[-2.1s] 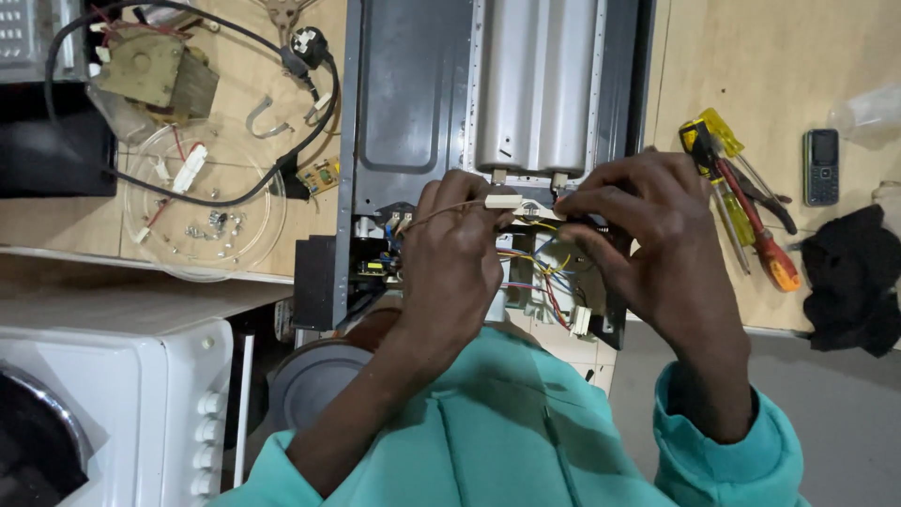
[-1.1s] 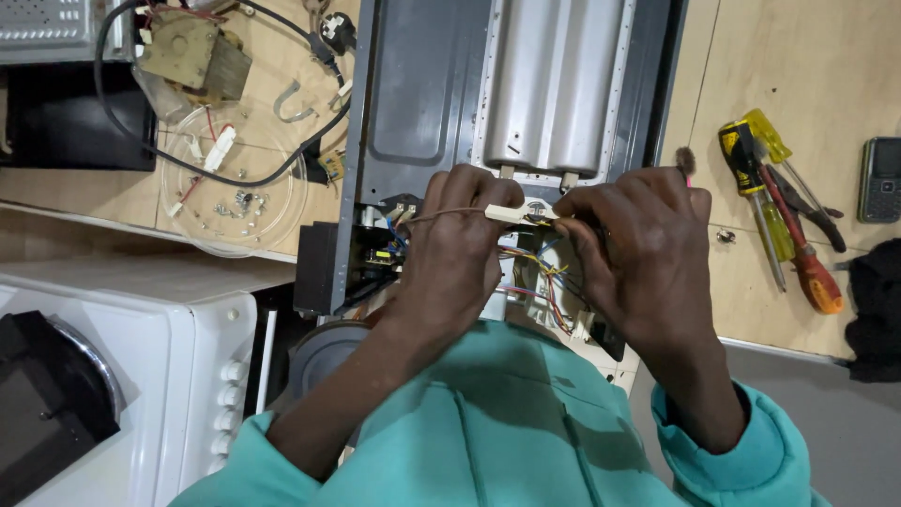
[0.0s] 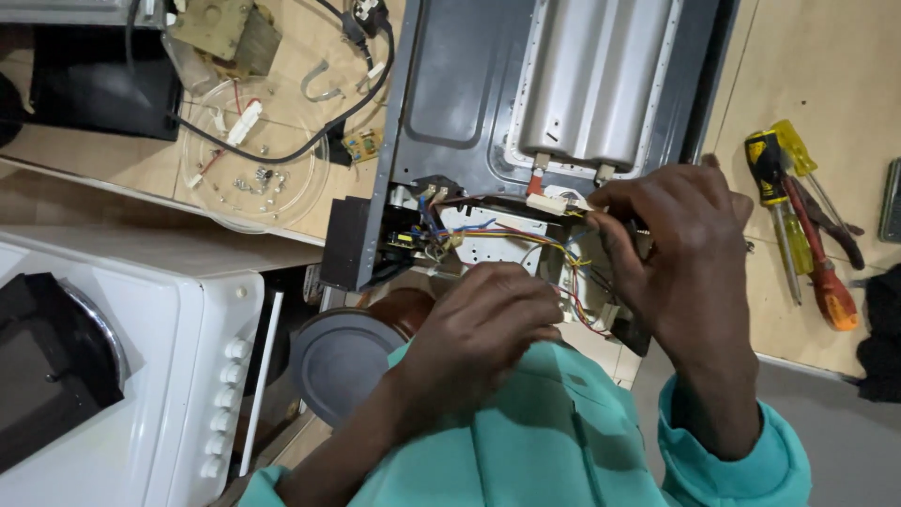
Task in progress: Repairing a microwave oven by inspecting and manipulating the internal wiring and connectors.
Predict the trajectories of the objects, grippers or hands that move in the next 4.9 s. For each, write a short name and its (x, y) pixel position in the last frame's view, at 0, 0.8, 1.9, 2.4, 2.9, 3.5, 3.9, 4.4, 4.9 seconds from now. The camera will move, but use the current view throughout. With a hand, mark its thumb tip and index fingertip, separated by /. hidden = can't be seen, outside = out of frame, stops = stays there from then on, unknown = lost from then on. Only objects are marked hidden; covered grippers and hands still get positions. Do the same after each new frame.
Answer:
white plastic connector sleeve: (546, 204) (515, 223) (373, 168) (547, 202) hidden hidden hidden hidden hidden
blue wire with metal terminal: hidden (575, 239) hidden hidden (591, 243) (598, 233) (597, 228) (582, 221) (579, 217)
left hand: (556, 330)/(556, 317) (487, 217)/(508, 207) (385, 176)/(387, 155) (528, 201)/(540, 182) (525, 201)/(549, 181) (527, 203)/(550, 190) (510, 205)/(548, 184) (505, 200)/(542, 187) (516, 199)/(543, 186)
right hand: (594, 216)/(597, 201) (512, 230)/(527, 210) (576, 171)/(601, 144) (564, 208)/(589, 155) (603, 276)/(629, 215) (613, 273)/(621, 225) (616, 235)/(627, 207) (597, 224)/(611, 196) (584, 212)/(604, 202)

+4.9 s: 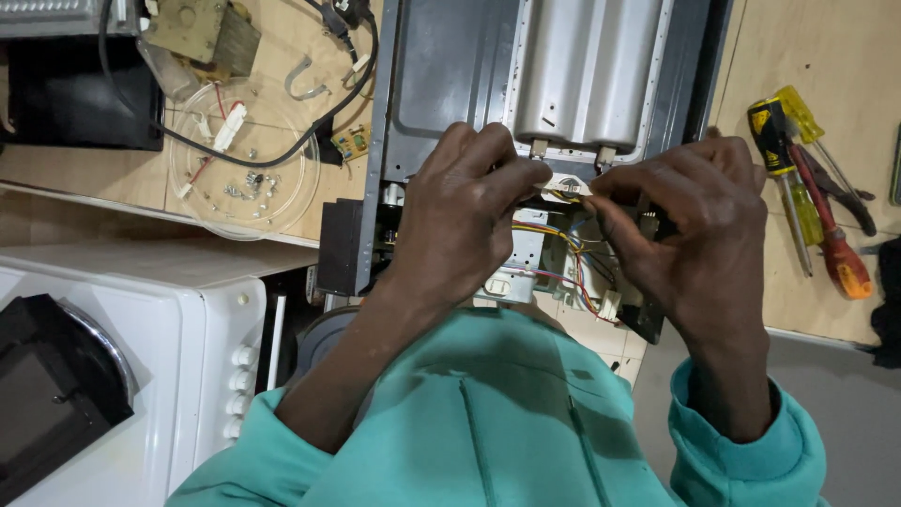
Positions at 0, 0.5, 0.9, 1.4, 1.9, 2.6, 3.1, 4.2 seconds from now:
left hand: (511, 189)/(538, 174) (508, 184)/(539, 180) (504, 191)/(541, 179) (514, 191)/(543, 181) (540, 186)/(554, 176) (540, 188)/(550, 176) (542, 188)/(545, 181) (531, 187)/(542, 179)

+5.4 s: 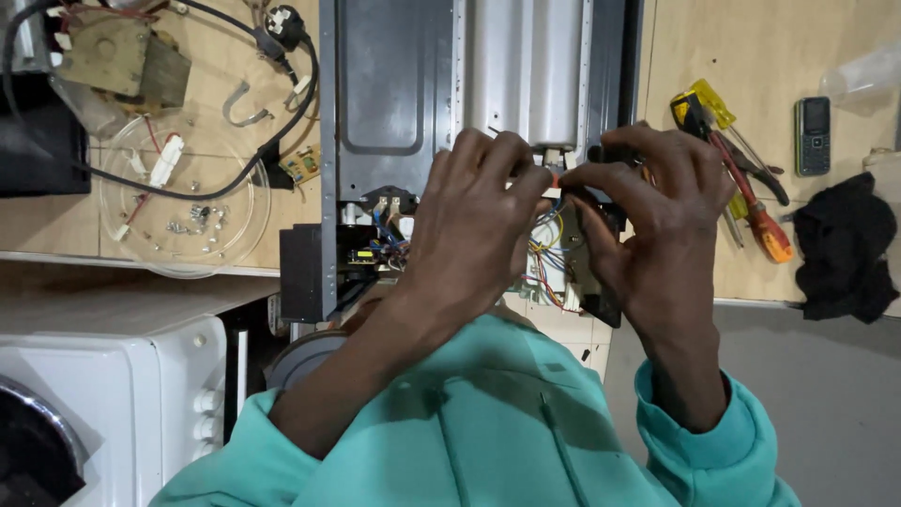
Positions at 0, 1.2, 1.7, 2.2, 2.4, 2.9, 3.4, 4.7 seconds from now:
white plastic connector sleeve: (552, 193) hidden hidden hidden hidden hidden hidden (555, 152)
left hand: (540, 204)/(543, 179) (510, 159)/(548, 142) (505, 156)/(547, 145) (512, 161)/(543, 150) (507, 162)/(537, 154) (534, 154)/(575, 118) (531, 109)/(587, 50) (215, 259)/(220, 245)
right hand: (575, 196)/(572, 177) (575, 191)/(583, 182) (579, 186)/(586, 183) (580, 179)/(585, 180) (579, 170)/(588, 175) (575, 180)/(579, 178) (581, 183)/(584, 184) (462, 238)/(465, 214)

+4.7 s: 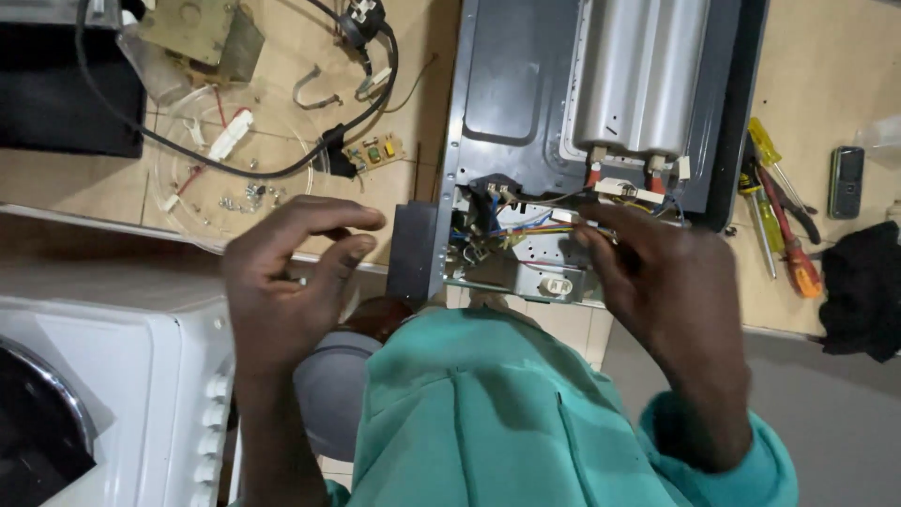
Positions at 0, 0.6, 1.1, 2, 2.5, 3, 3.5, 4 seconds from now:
white plastic connector sleeve: (684, 168) (684, 168) (684, 168) (686, 195) (728, 264) (703, 291) (677, 321) hidden
white plastic wire connector: (563, 215) (566, 253) (558, 269) (541, 303) (549, 295) (570, 291) (551, 293) (562, 295)
blue wire with metal terminal: (676, 207) (676, 207) (676, 207) (663, 217) (687, 224) stops
left hand: (369, 235)/(371, 221) (381, 314)/(386, 307) (524, 298)/(532, 293) (550, 313)/(536, 281) (553, 293)/(568, 278) (579, 290)/(597, 275) (543, 311)/(569, 270) (559, 304)/(564, 282)
right hand: (582, 240)/(584, 218) (555, 260)/(573, 249) (522, 328)/(530, 322) (689, 216)/(686, 189) (696, 264)/(713, 262) (626, 348)/(639, 340) (699, 334)/(681, 317) (588, 344)/(618, 297)

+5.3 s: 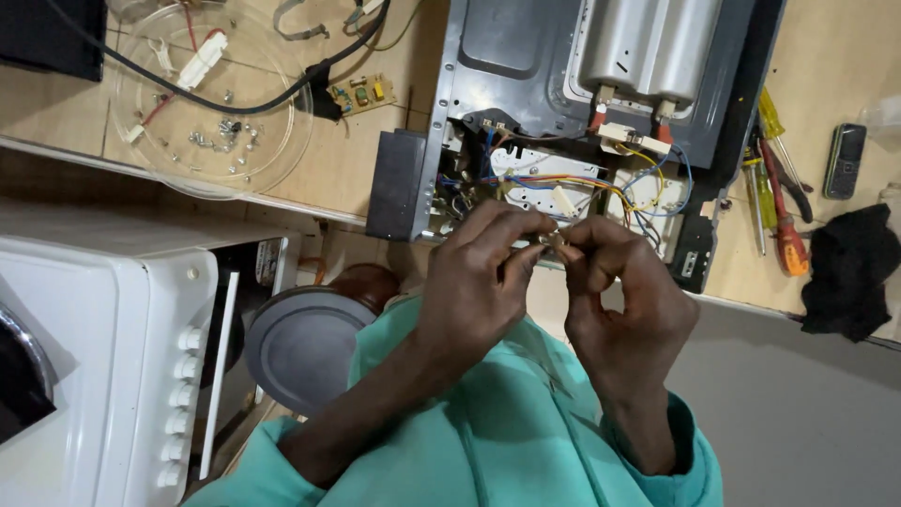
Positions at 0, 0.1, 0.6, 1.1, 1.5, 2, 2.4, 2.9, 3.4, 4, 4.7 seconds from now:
white plastic connector sleeve: (558, 241) (556, 242) (598, 244) (628, 248) (606, 253) (579, 260) (571, 264) (561, 241) stops
left hand: (535, 247)/(549, 227) (536, 247)/(547, 226) (535, 246)/(548, 222) (570, 254)/(576, 233) (593, 269)/(597, 245) (561, 268)/(565, 267) (547, 264)/(555, 277) (538, 243)/(545, 220) (542, 241)/(558, 226) stops
right hand: (568, 241)/(590, 286) (567, 243)/(590, 292) (615, 251)/(644, 261) (641, 252)/(654, 230) (627, 248)/(630, 240) (605, 263)/(595, 243) (584, 263)/(570, 250) (573, 242)/(581, 235) (566, 241)/(575, 238) (564, 242)/(575, 239) (570, 251)/(585, 244)

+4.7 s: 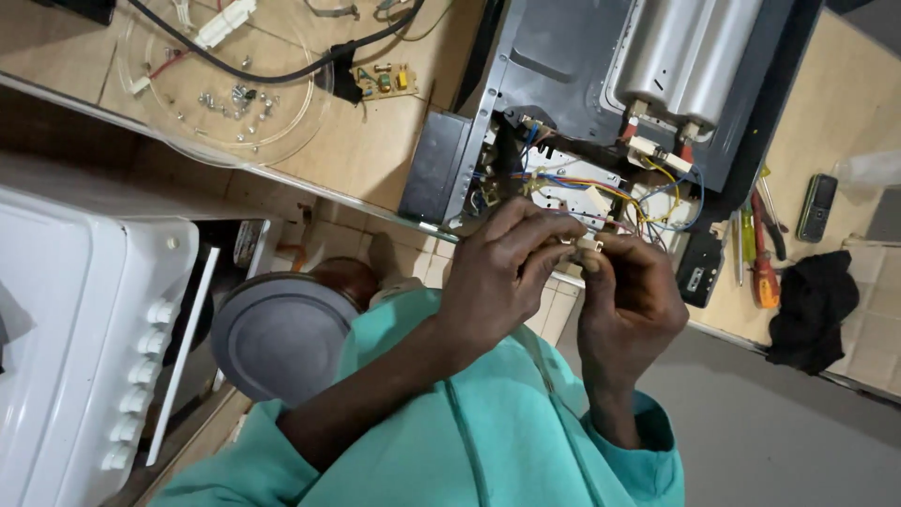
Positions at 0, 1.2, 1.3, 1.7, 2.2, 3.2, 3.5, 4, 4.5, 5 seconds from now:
white plastic connector sleeve: (590, 245) (581, 242) (620, 235) (706, 220) (704, 227) hidden hidden hidden hidden (580, 243)
left hand: (567, 240)/(585, 226) (553, 245)/(568, 225) (552, 248)/(567, 227) (557, 247)/(572, 229) (557, 247)/(572, 228) (557, 248)/(570, 231) (555, 249)/(569, 228) (546, 251)/(569, 225) (547, 237)/(565, 226) (569, 248)/(577, 224)
right hand: (595, 251)/(609, 247) (599, 244)/(587, 235) (619, 237)/(613, 232) (711, 229)/(675, 233) (708, 236)/(669, 241) (600, 243)/(619, 298) (585, 239)/(607, 297) (570, 229)/(602, 284) (575, 228)/(580, 249) (591, 252)/(585, 270)

